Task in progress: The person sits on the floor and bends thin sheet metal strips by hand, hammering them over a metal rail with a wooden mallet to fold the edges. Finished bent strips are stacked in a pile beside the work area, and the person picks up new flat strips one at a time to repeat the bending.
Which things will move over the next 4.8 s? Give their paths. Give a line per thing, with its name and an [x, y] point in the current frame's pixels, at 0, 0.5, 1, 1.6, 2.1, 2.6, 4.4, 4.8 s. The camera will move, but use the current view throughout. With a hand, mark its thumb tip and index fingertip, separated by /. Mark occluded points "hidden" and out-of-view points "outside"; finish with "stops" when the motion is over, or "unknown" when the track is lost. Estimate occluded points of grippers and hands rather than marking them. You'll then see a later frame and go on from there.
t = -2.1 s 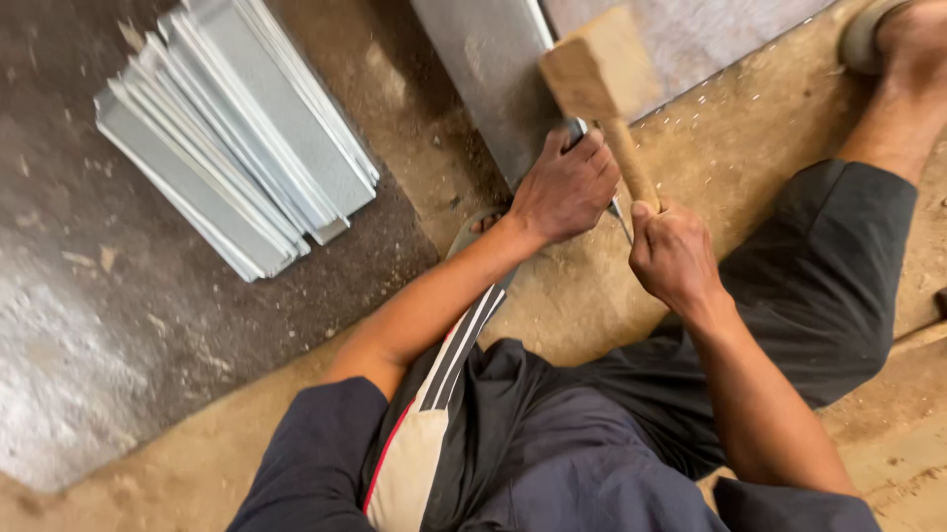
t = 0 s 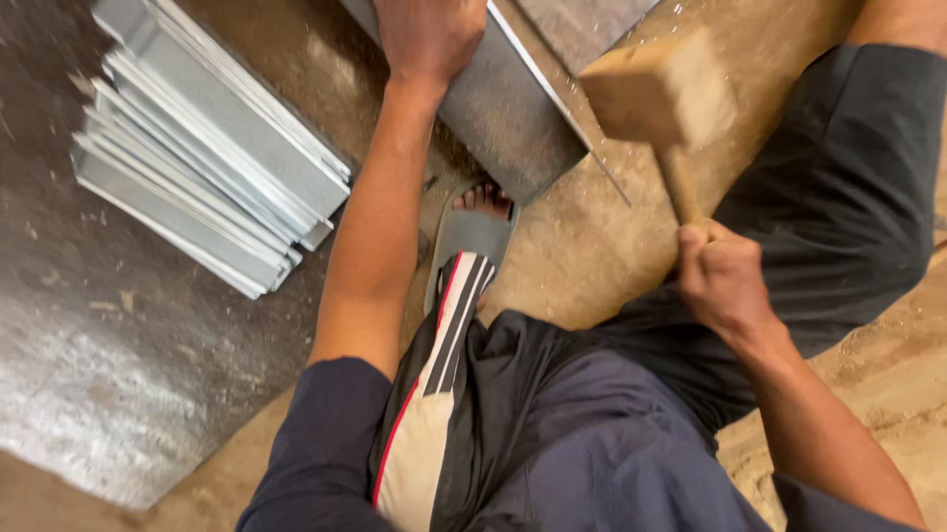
wooden mallet: [663, 118] outside [677, 28] outside outside outside [580, 120] [699, 53]
folded sheet metal strip: hidden [533, 30] [498, 105] [481, 86] [484, 88] [481, 86] [453, 66] [438, 112]
thin metal wire rod: hidden outside [305, 30] [305, 30] [305, 30] [305, 30] [305, 30] outside
right hand: [689, 229]/[683, 262] [606, 130]/[613, 129] [585, 172]/[596, 155] [560, 99]/[580, 146] [554, 97]/[583, 148] [559, 106]/[588, 149] [648, 205]/[654, 228] [596, 189]/[645, 121]

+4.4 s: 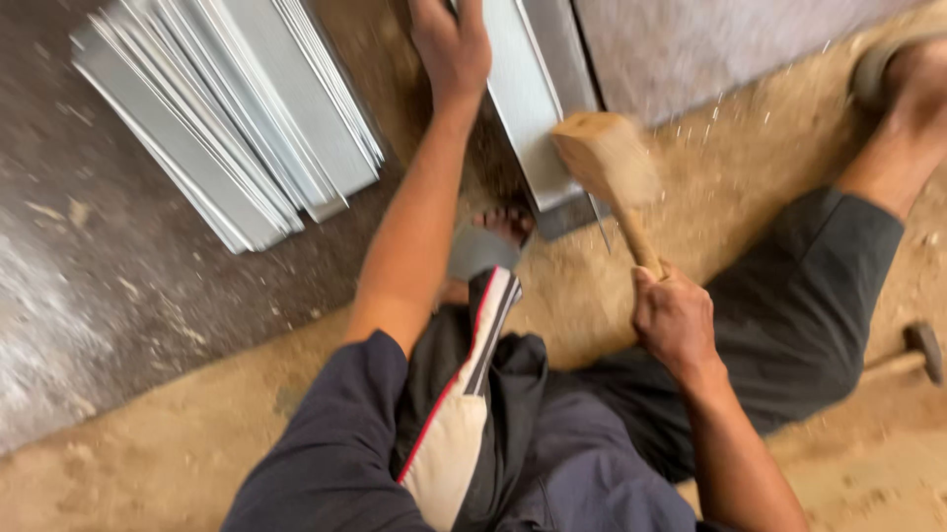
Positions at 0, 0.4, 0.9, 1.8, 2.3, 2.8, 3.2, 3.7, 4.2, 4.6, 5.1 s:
wooden mallet: [614, 180] [726, 167] stops
folded sheet metal strip: [522, 96] [502, 134] [543, 209] [716, 266] [474, 131] [560, 157] [517, 144] [510, 112] [506, 109] stops
thin metal wire rod: [545, 66] outside [449, 0] [311, 162] stops
small metal-headed hammer: hidden hidden [809, 402] [809, 402] [809, 402] [807, 373] [741, 408] [669, 322] [566, 196] [573, 185] [581, 185]
left hand: outside [449, 34]/[450, 59] outside [261, 72]/[220, 41] [501, 64]/[521, 41] [576, 163]/[573, 153] [491, 164]/[485, 150] [481, 135]/[478, 122] [478, 135]/[487, 115] stops
right hand: [662, 274]/[657, 295] [620, 246]/[675, 200] [570, 302]/[603, 285] [679, 339]/[728, 322] [841, 388]/[870, 385] [766, 394]/[773, 399] [743, 364]/[761, 383] [761, 361]/[768, 382] [574, 256]/[577, 273] [574, 243]/[578, 252] [578, 240]/[583, 249]

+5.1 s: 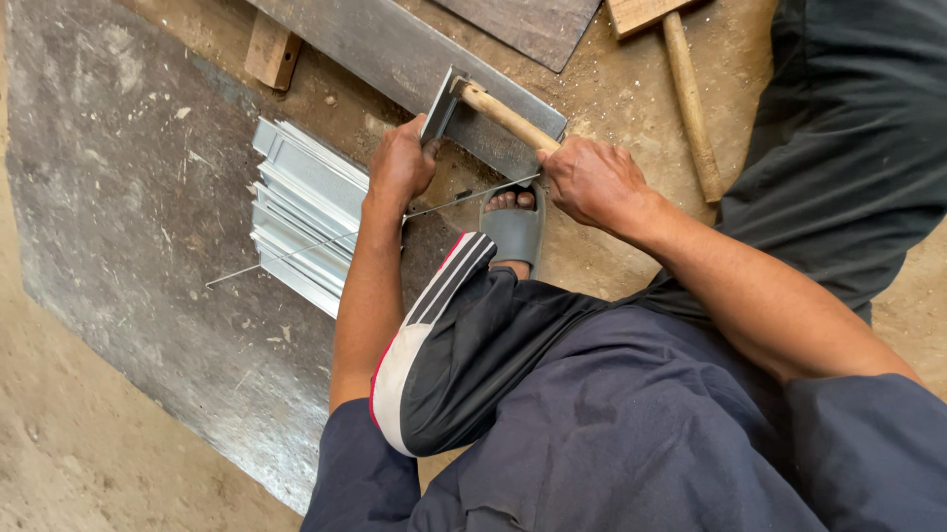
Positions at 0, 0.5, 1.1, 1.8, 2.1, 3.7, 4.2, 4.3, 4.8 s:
folded sheet metal strip: [440, 109] [437, 108] [420, 172] [445, 151] [505, 155] outside outside stops
small metal-headed hammer: [511, 118] [507, 116] [611, 110] [619, 115] [623, 113] stops
left hand: [434, 142]/[436, 125] [432, 144]/[436, 124] [430, 176]/[437, 172] [467, 148]/[471, 146] [523, 136]/[530, 131] [499, 292]/[520, 259] [532, 319]/[520, 292] [535, 299]/[531, 271] [290, 269]/[291, 272]
right hand: [542, 163]/[566, 169] [539, 157]/[560, 165] [640, 145]/[659, 198] [624, 151]/[646, 141] [632, 153]/[634, 152] outside unknown

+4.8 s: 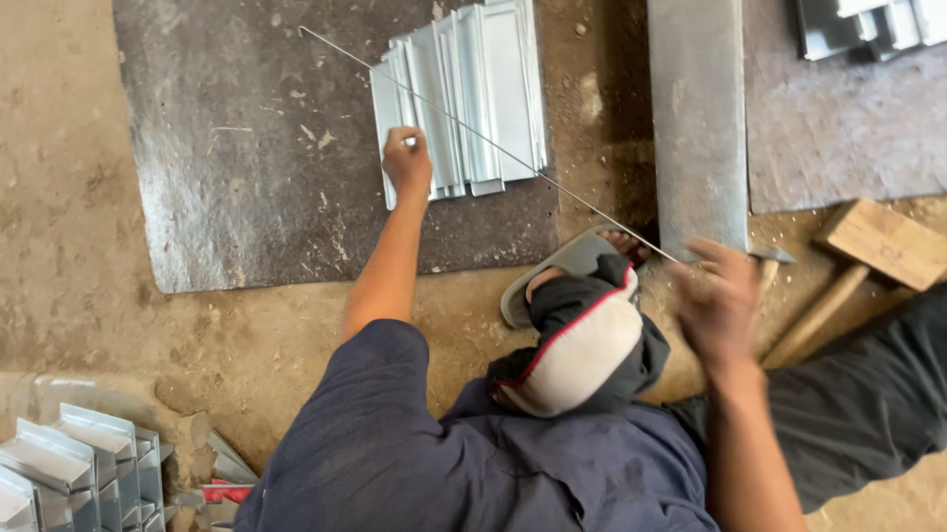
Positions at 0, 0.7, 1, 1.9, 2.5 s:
thin metal wire rod: [496, 146] [554, 147] [688, 114] [699, 124] [699, 133]
folded sheet metal strip: [388, 136] [388, 140] [398, 149] [671, 97] [670, 97]
left hand: [419, 118]/[417, 120] [398, 162]/[366, 149] [420, 162]/[384, 155] [669, 109]/[646, 97] [710, 95]/[691, 59]
right hand: [677, 266]/[686, 253] [643, 246]/[641, 259] [699, 301]/[686, 308] [701, 315]/[686, 342] [699, 326]/[690, 340]

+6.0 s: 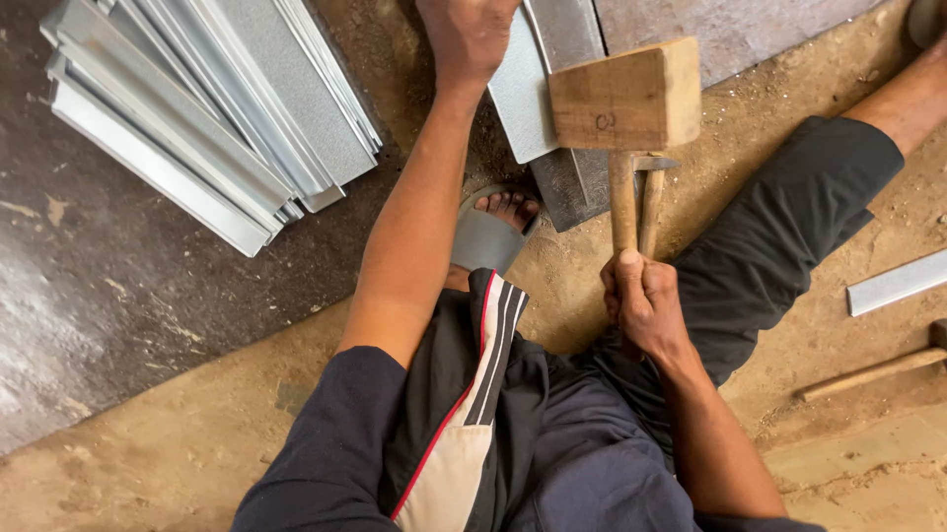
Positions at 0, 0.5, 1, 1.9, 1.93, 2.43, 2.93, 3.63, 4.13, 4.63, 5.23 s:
wooden mallet: [624, 130] [624, 171] [641, 131] outside outside outside outside outside [604, 80] [617, 123] outside
thin metal wire rod: [542, 52] [542, 52] [542, 52] outside outside outside outside [499, 10] [510, 23] [520, 35] [503, 22]
right hand: [641, 254]/[616, 294] [619, 268]/[614, 285] [651, 237]/[644, 266] [607, 155]/[611, 197] [605, 151]/[611, 192] [601, 100]/[602, 162] [604, 83]/[603, 136] [614, 140]/[614, 194] [623, 220]/[625, 252] [625, 242]/[623, 269] [602, 146]/[607, 188]

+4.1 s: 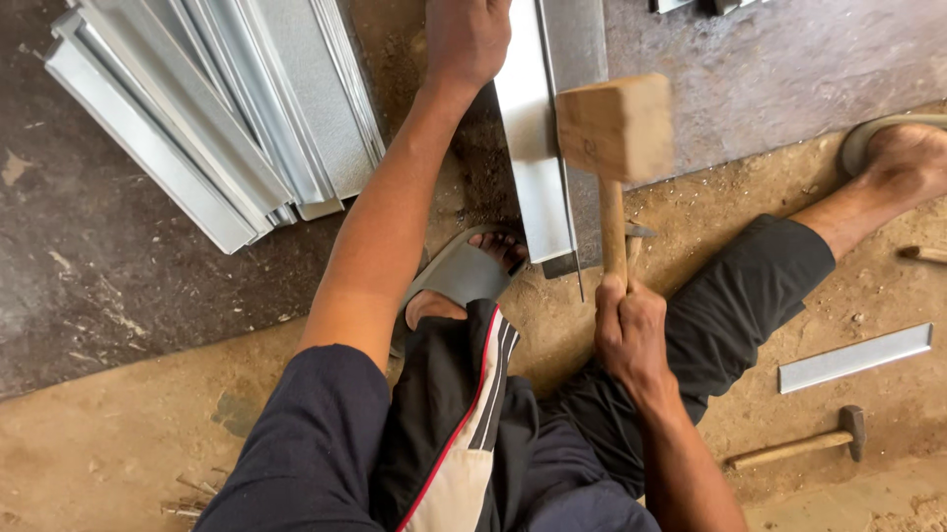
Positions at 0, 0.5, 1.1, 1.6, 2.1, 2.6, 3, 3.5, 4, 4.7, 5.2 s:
wooden mallet: [613, 160] [617, 197] [610, 85] [681, 26] [625, 25] [644, 133] [635, 102] [627, 160] [647, 94] [617, 186] [753, 175]
thin metal wire rod: [553, 101] [557, 111] [551, 100] [554, 70] [554, 55] [556, 68] stops
folded sheet metal strip: [531, 127] [532, 129] [534, 125] [541, 122] [543, 120] [543, 124] [545, 100] [542, 107] [540, 88] [539, 89] [549, 120]
right hand: [610, 282]/[607, 311] [608, 303]/[601, 326] [602, 214]/[599, 251] [642, 181]/[612, 218] [618, 187]/[608, 228] [631, 247]/[626, 282] [633, 246]/[612, 288] [616, 279]/[612, 304] [614, 219]/[612, 249] [614, 286]/[612, 303] [699, 270]/[664, 298]

